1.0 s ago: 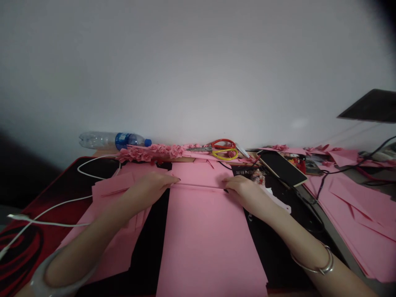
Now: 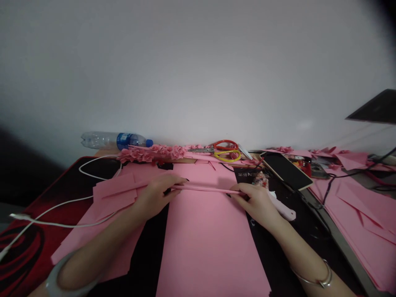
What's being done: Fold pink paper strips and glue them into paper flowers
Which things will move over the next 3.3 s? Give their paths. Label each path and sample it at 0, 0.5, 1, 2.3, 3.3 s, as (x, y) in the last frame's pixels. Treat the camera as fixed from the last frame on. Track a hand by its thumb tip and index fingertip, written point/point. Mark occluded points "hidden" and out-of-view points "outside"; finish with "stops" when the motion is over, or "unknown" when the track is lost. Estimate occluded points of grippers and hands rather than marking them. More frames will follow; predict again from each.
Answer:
folded pink paper strip: (206, 189) (206, 192) (207, 189) (220, 203) (220, 200)
left hand: (179, 188)/(186, 182) (184, 192)/(187, 191) (183, 190)/(186, 188) (190, 201)/(197, 199) (191, 204)/(199, 207)
right hand: (233, 192)/(229, 194) (233, 192)/(231, 196) (234, 191)/(233, 195) (227, 206)/(227, 203) (229, 200)/(225, 203)

